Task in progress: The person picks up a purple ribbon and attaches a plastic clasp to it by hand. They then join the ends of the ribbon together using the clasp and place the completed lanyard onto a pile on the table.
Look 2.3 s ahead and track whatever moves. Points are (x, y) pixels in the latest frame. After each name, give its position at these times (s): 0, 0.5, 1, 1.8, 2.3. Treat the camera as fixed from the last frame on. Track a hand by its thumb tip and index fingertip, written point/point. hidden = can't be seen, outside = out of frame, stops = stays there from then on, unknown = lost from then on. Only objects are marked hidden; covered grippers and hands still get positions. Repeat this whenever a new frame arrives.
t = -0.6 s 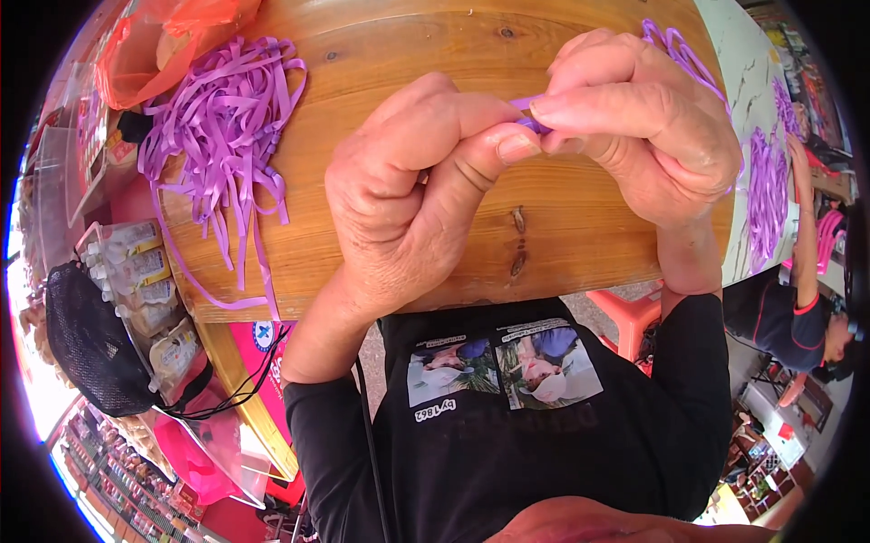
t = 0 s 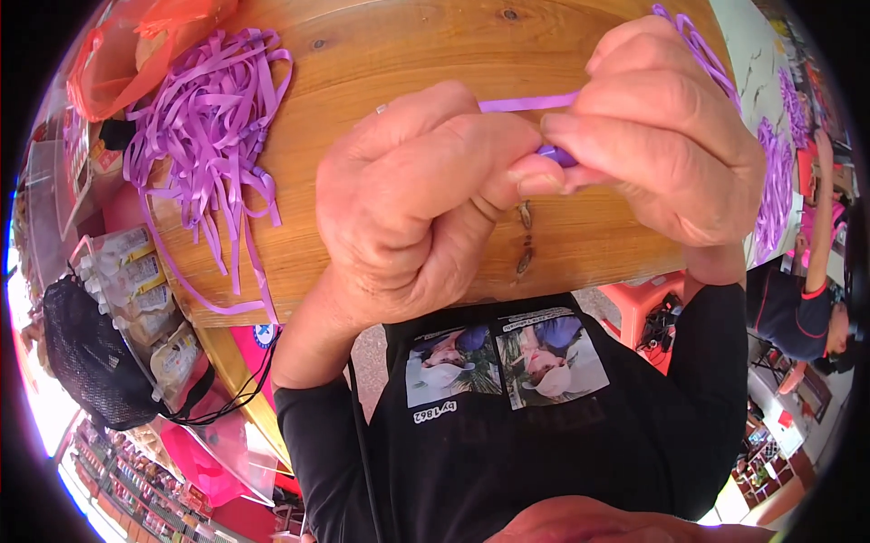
purple ribbon lanyard with plastic clasp: (552, 153) (559, 116) (550, 73) hidden hidden
left hand: (558, 178)/(539, 138) (565, 135)/(545, 122) (503, 63)/(546, 90) (470, 107)/(472, 101) (512, 168)/(509, 158)
right hand: (569, 176)/(566, 121) (580, 151)/(565, 89) (550, 88)/(564, 50) (828, 163)/(829, 152) (664, 13)/outside

